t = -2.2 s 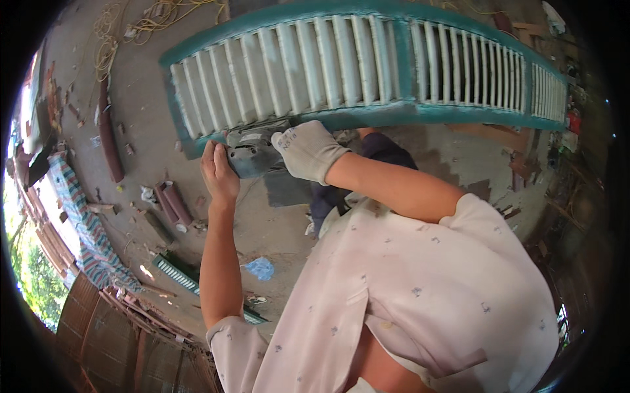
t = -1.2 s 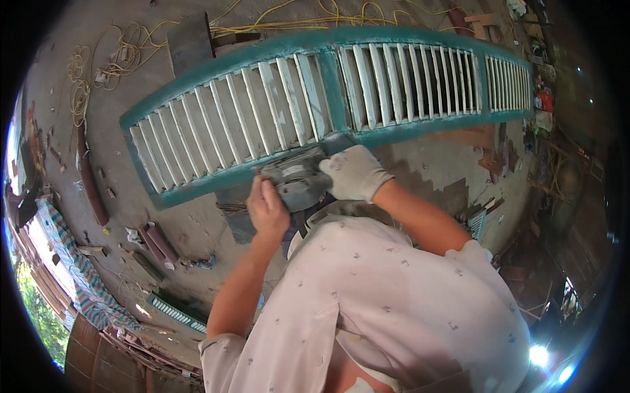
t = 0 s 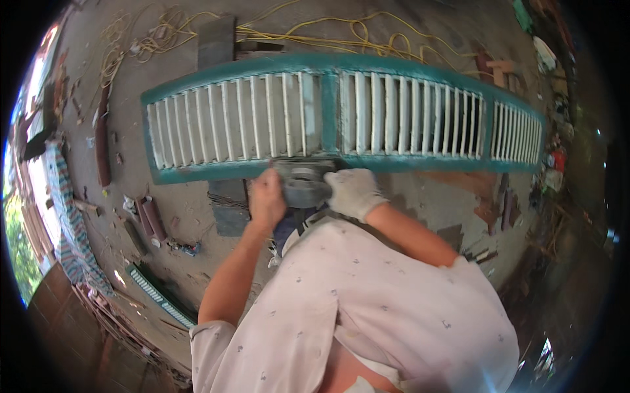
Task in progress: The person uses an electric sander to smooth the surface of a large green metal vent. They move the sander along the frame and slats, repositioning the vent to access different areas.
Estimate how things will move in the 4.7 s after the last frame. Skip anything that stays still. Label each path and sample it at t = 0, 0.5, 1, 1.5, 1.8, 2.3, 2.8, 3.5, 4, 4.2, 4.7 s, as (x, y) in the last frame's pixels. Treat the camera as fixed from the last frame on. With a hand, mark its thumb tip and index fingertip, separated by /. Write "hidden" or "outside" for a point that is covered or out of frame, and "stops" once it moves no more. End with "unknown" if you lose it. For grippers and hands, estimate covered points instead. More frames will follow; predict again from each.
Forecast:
grey-green electric sander: (305, 181) (344, 183) (381, 182) (269, 183) (190, 184) (147, 163) (144, 153) (142, 146) (141, 123) (141, 120) (140, 130)
left hand: (272, 172)/(275, 186) (321, 173)/(318, 183) (363, 171)/(358, 183) (240, 174)/(241, 176) (181, 179)/(166, 182) (142, 158)/(131, 139) (137, 140)/(128, 124) (135, 119)/(138, 107) (137, 91)/(144, 86) (139, 91)/(147, 83) (135, 98)/(143, 91)
right hand: (330, 196)/(333, 188) (371, 195)/(372, 188) (403, 195)/(402, 187) (296, 193)/(301, 183) (214, 195)/(224, 184) (142, 192)/(155, 180) (138, 183)/(149, 169) (135, 168)/(148, 157) (132, 148)/(143, 141) (134, 148)/(144, 141) (134, 158)/(144, 151)

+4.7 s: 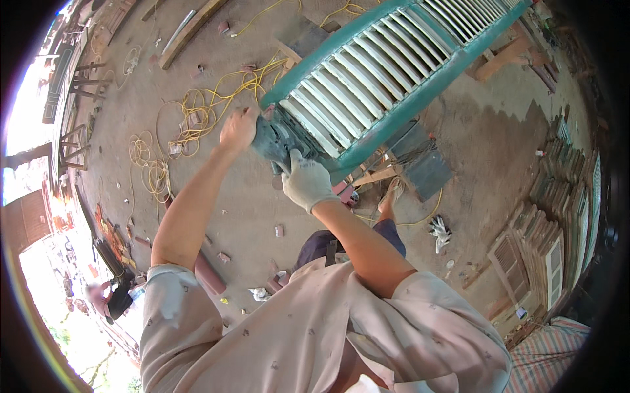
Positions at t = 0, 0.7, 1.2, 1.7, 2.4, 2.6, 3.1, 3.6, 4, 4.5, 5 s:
grey-green electric sander: (277, 140) (318, 173) (260, 120) (312, 173) (276, 133) (285, 147) (276, 131) (315, 174) (324, 192) (307, 164) (294, 153)
left hand: (251, 111)/(252, 107) (296, 141)/(295, 145) (238, 96)/(239, 97) (298, 153)/(297, 152) (261, 105)/(264, 112) (263, 117)/(265, 122) (258, 102)/(262, 106) (298, 148)/(297, 156) (307, 173)/(306, 177) (292, 138)/(294, 143) (276, 129)/(280, 135)
right hand: (287, 173)/(295, 160) (326, 206)/(337, 190) (277, 153)/(284, 146) (321, 207)/(335, 175) (284, 163)/(301, 140) (290, 172)/(305, 147) (278, 161)/(298, 144) (320, 201)/(338, 175) (335, 222)/(349, 188) (317, 196)/(333, 166) (311, 187)/(321, 159)

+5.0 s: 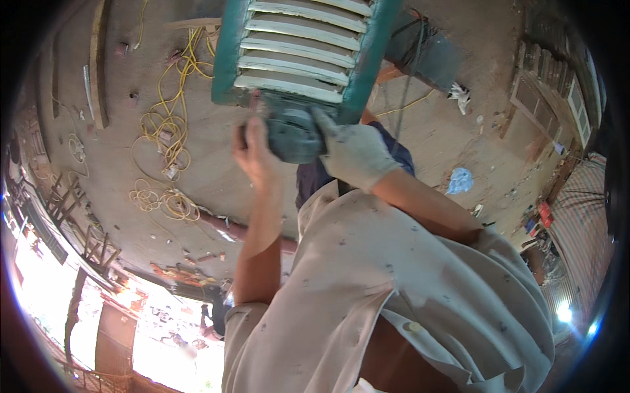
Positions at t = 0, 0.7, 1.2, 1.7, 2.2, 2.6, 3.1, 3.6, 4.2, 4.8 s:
grey-green electric sander: (292, 129) (291, 138) (318, 128) (252, 123) (233, 126) (214, 114) (241, 125) (274, 117) (407, 140) (360, 125)
left hand: (254, 121)/(263, 122) (251, 135)/(261, 134) (303, 128)/(288, 119) (217, 117)/(217, 113) (192, 124)/(198, 120) (174, 113)/(184, 109) (195, 121)/(201, 119) (233, 108)/(234, 103) (405, 150)/(385, 143) (331, 137)/(321, 127)
right hand: (332, 149)/(322, 111) (329, 156)/(318, 117) (356, 157)/(353, 115) (285, 148)/(284, 104) (270, 141)/(262, 106) (251, 137)/(250, 97) (268, 140)/(265, 103) (302, 138)/(304, 97) (434, 154)/(425, 120) (388, 105)/(361, 95)

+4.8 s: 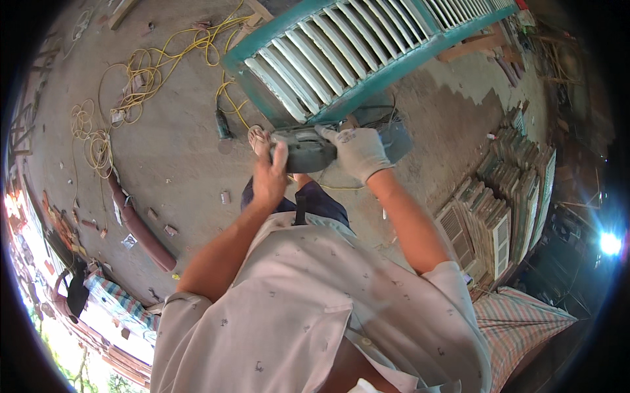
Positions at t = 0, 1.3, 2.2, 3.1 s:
grey-green electric sander: (307, 150) (263, 129) (478, 174) (545, 118)
green louvered vent panel with white slats: (386, 35) (386, 35) (412, 11) (411, 8)
left hand: (282, 144)/(275, 139) (228, 108)/(232, 111) (325, 137)/(305, 102) (346, 120)/(314, 93)
right hand: (337, 146)/(321, 130) (281, 157)/(297, 122) (468, 196)/(476, 191) (540, 139)/(543, 129)

